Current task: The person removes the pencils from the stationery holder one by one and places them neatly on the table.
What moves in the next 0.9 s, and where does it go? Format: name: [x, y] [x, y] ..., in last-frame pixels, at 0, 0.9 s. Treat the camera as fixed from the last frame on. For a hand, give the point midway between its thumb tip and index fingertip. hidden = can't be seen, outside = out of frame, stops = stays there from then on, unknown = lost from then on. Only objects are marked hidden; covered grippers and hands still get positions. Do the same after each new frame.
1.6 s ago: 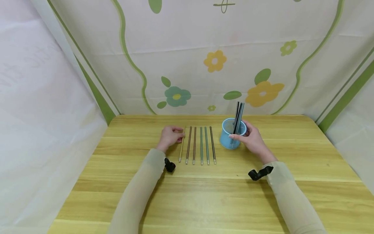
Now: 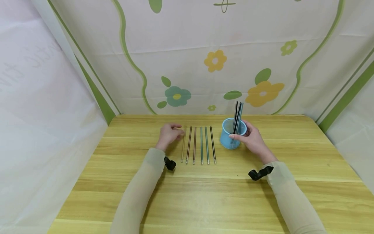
left hand: [183, 129] [205, 111]

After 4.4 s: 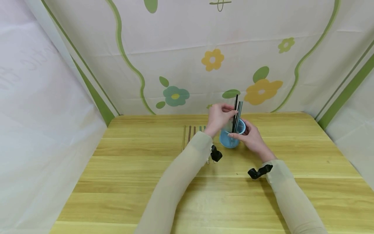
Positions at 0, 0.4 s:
black pencil: [235, 115] [232, 107]
left hand: [237, 110] [235, 100]

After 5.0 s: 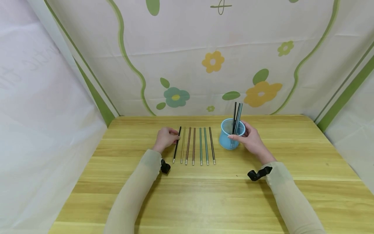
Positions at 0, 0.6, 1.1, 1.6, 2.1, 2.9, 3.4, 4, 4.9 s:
left hand: [179, 136] [179, 136] [180, 136] [178, 135] [178, 135] [178, 135] [177, 129] [186, 122] [224, 113]

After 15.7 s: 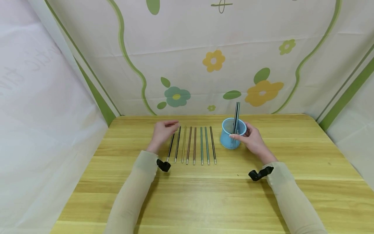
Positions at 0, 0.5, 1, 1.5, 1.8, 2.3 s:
left hand: [179, 123] [191, 123] [203, 122] [216, 122] [223, 117] [230, 107]

